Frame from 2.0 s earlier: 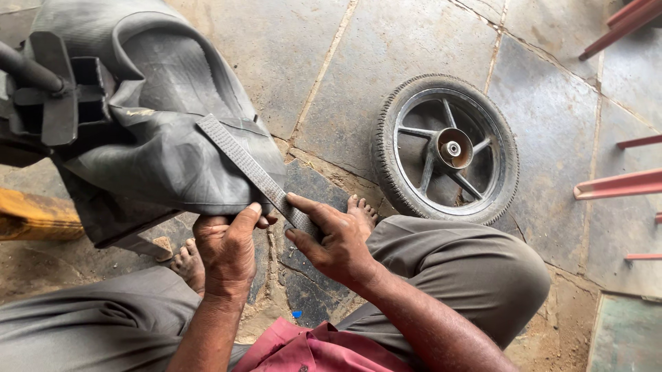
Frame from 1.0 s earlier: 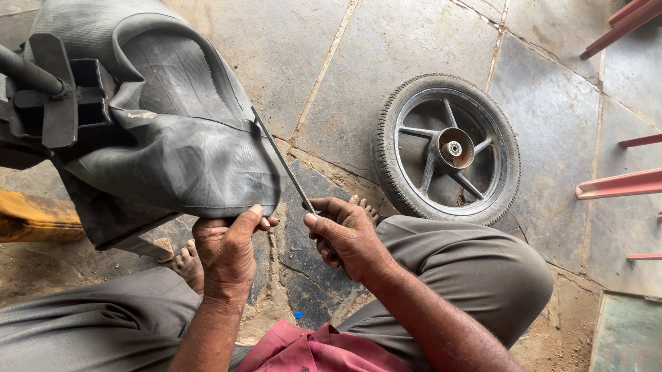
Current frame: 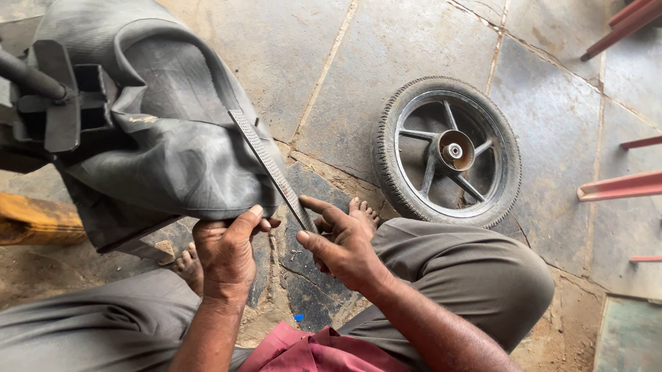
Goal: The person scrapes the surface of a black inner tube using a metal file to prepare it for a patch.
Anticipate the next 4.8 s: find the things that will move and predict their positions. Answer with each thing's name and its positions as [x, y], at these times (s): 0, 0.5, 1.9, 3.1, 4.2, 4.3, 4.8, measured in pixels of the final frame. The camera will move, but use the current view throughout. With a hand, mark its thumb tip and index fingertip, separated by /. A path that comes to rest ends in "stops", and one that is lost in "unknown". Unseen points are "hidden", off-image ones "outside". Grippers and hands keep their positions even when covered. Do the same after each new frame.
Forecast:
flat metal file: [275, 174] [255, 175] [265, 178] [262, 180] [284, 159] [275, 164] [256, 190]
black rubber inner tube: [165, 124] [159, 124] [162, 123] [160, 129] [155, 122] [146, 121] [151, 128]
left hand: [257, 209]/[259, 211] [250, 210]/[255, 205] [254, 209]/[256, 207] [254, 213]/[256, 211] [240, 208]/[243, 206] [239, 208]/[242, 207] [234, 213]/[239, 214]
right hand: [300, 240]/[303, 201] [293, 242]/[294, 200] [297, 244]/[296, 205] [295, 242]/[294, 204] [309, 230]/[309, 190] [304, 235]/[305, 196] [291, 254]/[289, 217]

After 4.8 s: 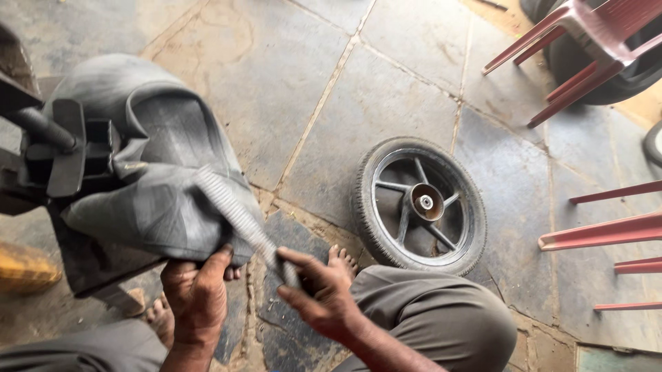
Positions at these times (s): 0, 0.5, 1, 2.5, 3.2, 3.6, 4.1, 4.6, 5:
flat metal file: [248, 227] [239, 222] [245, 219] [248, 221] [242, 219] [246, 217] [249, 215] stops
left hand: [226, 250]/[231, 250] [231, 250]/[239, 252] [232, 249]/[237, 247] [240, 248]/[244, 243] [239, 249]/[246, 243] [239, 248]/[246, 249] [235, 247]/[234, 240] stops
right hand: [279, 289]/[279, 253] [273, 283]/[275, 244] [281, 282]/[283, 241] [281, 284]/[281, 245] [275, 281]/[278, 242] [275, 278]/[279, 239] [279, 279]/[282, 240] [282, 281]/[284, 241] [282, 285]/[285, 246]

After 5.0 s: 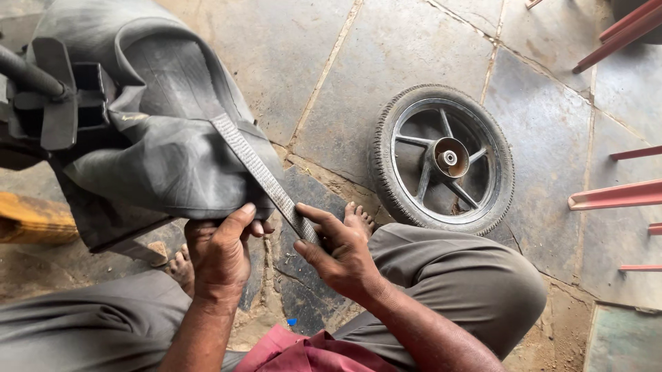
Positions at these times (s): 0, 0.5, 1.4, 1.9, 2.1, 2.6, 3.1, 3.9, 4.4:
black rubber inner tube: [164, 124] [168, 122] [166, 121] [172, 119] [168, 119] [171, 120] [175, 121] stops
left hand: [249, 210]/[248, 202] [253, 209]/[254, 204] [250, 208]/[252, 201] [252, 208]/[256, 203] [254, 206]/[257, 202] [254, 204]/[255, 200] [255, 207]/[258, 202] [258, 206]/[260, 204] [261, 206]/[263, 202]

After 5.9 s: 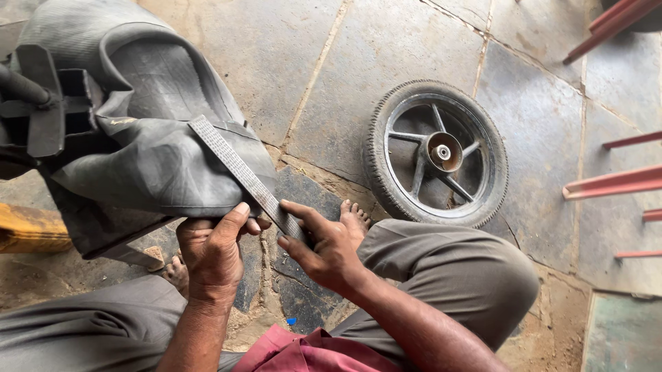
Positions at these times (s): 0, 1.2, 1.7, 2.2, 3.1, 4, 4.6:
flat metal file: [246, 178] [242, 181] [287, 180] [281, 174] [251, 178] [244, 187] [245, 186]
left hand: [243, 208]/[245, 204] [238, 208]/[247, 213] [245, 202]/[245, 219] [238, 204]/[242, 208] stops
right hand: [281, 243]/[286, 203] [277, 241]/[278, 200] [317, 206]/[297, 203] [308, 216]/[297, 199] [284, 238]/[284, 199] [279, 246]/[275, 208] [280, 244]/[279, 206]

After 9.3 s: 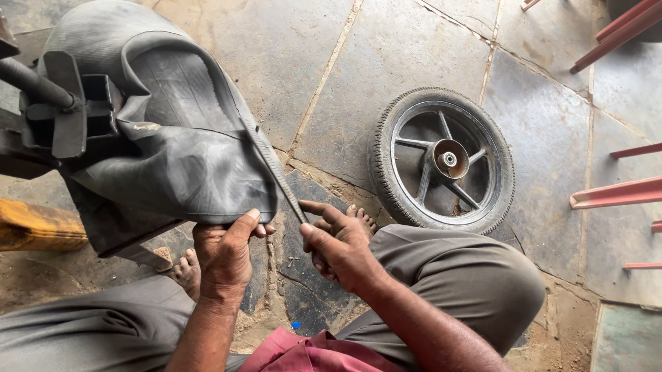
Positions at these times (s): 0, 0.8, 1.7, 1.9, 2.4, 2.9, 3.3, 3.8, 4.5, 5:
flat metal file: [280, 181] [264, 176] [270, 181] [261, 184] [265, 181] [279, 187] [298, 185] [292, 188] stops
right hand: [306, 228]/[299, 205] [291, 237]/[291, 206] [296, 238]/[300, 205] [289, 241]/[293, 205] [291, 238]/[297, 202] [313, 221]/[295, 213] [312, 219]/[307, 205] [305, 222]/[304, 209] stops

